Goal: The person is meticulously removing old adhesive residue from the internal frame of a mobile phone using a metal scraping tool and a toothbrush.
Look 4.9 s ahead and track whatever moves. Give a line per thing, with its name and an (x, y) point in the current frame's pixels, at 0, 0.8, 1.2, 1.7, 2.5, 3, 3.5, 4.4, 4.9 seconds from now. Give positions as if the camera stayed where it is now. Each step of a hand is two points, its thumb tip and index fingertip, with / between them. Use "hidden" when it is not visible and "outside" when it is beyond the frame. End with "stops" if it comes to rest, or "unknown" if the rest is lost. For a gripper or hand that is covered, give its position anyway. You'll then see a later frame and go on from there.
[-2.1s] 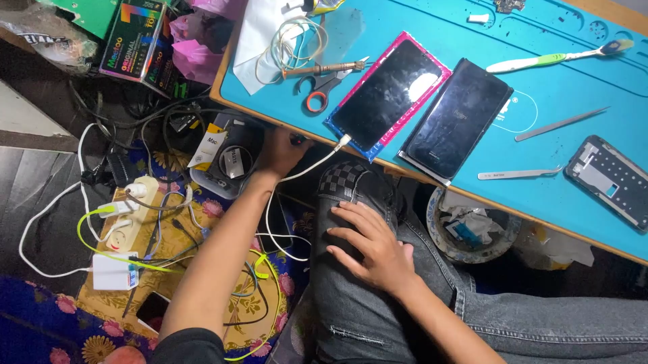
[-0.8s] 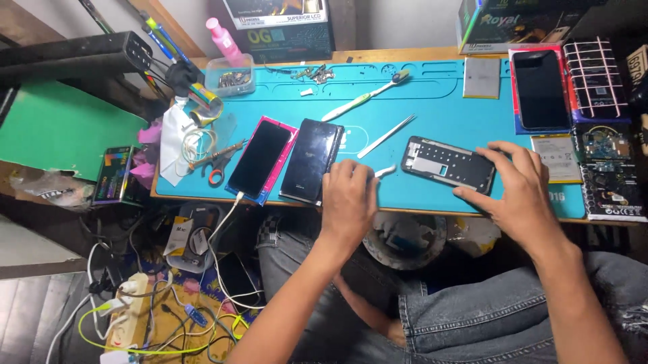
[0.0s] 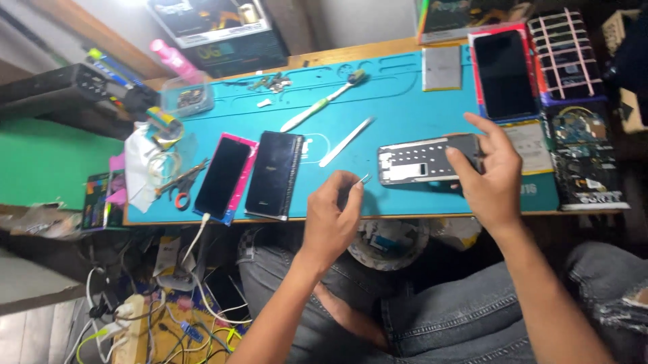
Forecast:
black and silver phone frame: (429, 162) (425, 164) (422, 163) (421, 162) (419, 161) stops
left hand: (358, 186)/(361, 189) (370, 191)/(367, 195) (369, 189)/(366, 194) (367, 186)/(365, 190) stops
right hand: (445, 156)/(464, 116) (441, 150)/(447, 125) (437, 152)/(443, 130) (432, 155)/(446, 136) stops

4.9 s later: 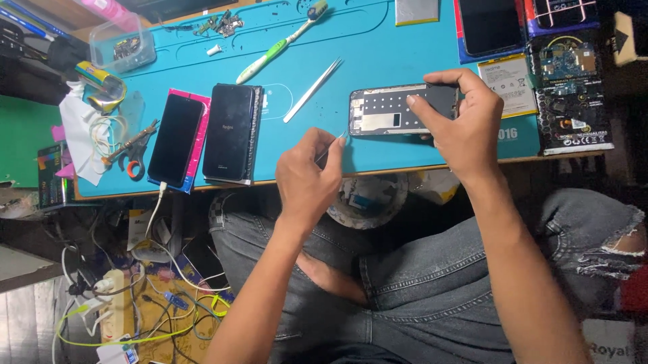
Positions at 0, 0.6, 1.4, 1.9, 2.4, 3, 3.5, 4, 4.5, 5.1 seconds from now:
black and silver phone frame: (404, 110) (408, 109) (401, 106) (381, 102) (382, 62) stops
curved-tip metal tweezers: (328, 150) (330, 150) (335, 159) (347, 178) (312, 172) hidden hidden (254, 77) (280, 43) (294, 48)
left hand: (338, 141)/(336, 149) (339, 141)/(333, 151) (344, 155)/(340, 163) (383, 190)/(337, 141) (321, 176)/(301, 160) (184, 121)/(174, 124) (195, 61)/(206, 61) (253, 79)/(267, 85) (284, 47)/(287, 48) (300, 47)/(308, 38)
right hand: (413, 99)/(426, 82) (417, 101)/(428, 80) (412, 100)/(421, 86) (412, 131)/(423, 107) (585, 149)/(571, 127) (552, 237)/(538, 229) outside/(367, 363) (303, 295)/(296, 289) (282, 291)/(291, 289) (613, 116)/(629, 101)

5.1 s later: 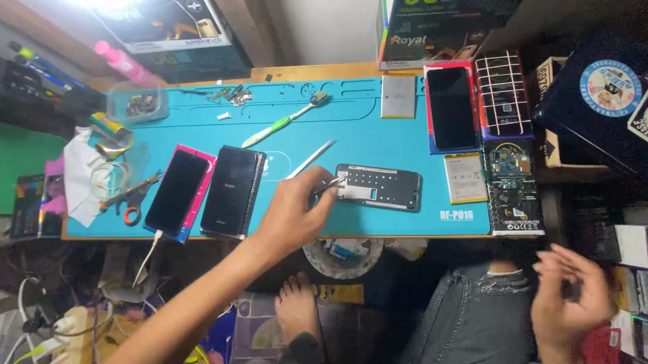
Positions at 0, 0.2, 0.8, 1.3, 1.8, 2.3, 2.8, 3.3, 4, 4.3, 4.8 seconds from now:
black and silver phone frame: (378, 187) (378, 187) (365, 177) (366, 174) (365, 174) (363, 172) (372, 170) (368, 169) (366, 163) stops
curved-tip metal tweezers: (326, 187) (319, 177) (310, 167) (310, 203) (314, 209) (313, 208) (315, 208) (315, 205) (316, 196) stops
left hand: (332, 189)/(337, 179) (317, 180)/(325, 171) (308, 175)/(315, 163) (313, 201)/(319, 199) (320, 205)/(321, 206) (321, 204)/(320, 207) (326, 203)/(324, 207) (323, 202)/(322, 206) (323, 189)/(322, 194) stops
right hand: (544, 254)/(554, 245) (411, 214)/(427, 163) (387, 195)/(403, 136) (388, 166)/(405, 142) (389, 163)/(399, 142) (386, 162)/(397, 141) (388, 161)/(400, 140) (387, 161)/(398, 141) (387, 152)/(399, 134) stops

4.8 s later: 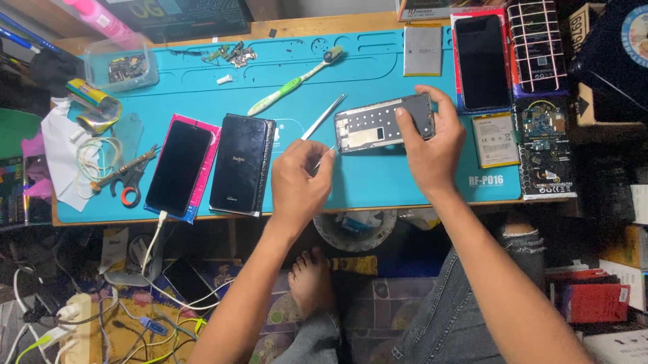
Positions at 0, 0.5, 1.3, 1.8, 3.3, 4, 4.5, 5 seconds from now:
right hand: (402, 112)/(416, 90) (400, 113)/(414, 90) (400, 113)/(413, 92) (402, 111)/(415, 92) (402, 117)/(416, 93) (403, 114)/(421, 98) stops

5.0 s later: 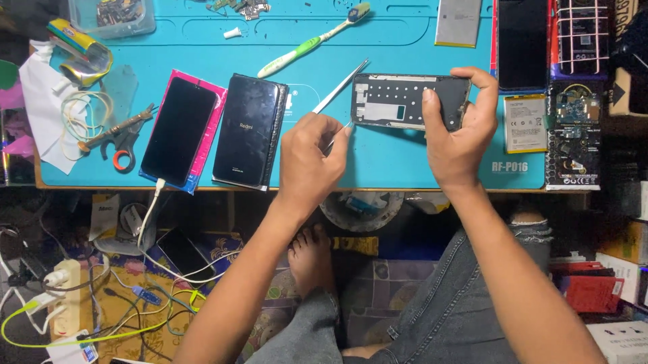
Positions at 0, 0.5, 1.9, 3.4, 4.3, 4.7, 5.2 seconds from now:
left hand: (345, 130)/(342, 137) (342, 129)/(340, 136) (339, 142)/(336, 147) stops
right hand: (433, 90)/(455, 73) (432, 91)/(454, 75) (424, 94)/(439, 65) stops

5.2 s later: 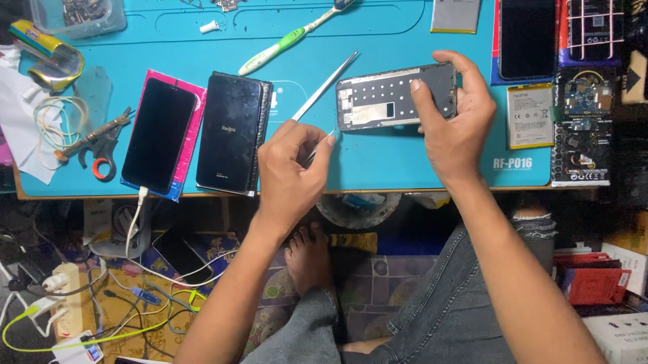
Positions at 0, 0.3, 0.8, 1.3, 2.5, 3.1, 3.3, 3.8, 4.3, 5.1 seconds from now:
black and silver phone frame: (396, 97) (396, 97) (396, 97) (395, 97) (394, 99) (394, 99) (394, 99) (394, 108) (397, 126) (397, 124)
right hand: (416, 88)/(435, 54) (416, 88)/(434, 55) (415, 88)/(433, 55) (415, 88)/(432, 56) (415, 89)/(432, 59) (414, 90)/(430, 59) (415, 90)/(431, 58) (416, 96)/(430, 62) (419, 115)/(433, 88) (417, 112)/(431, 83)

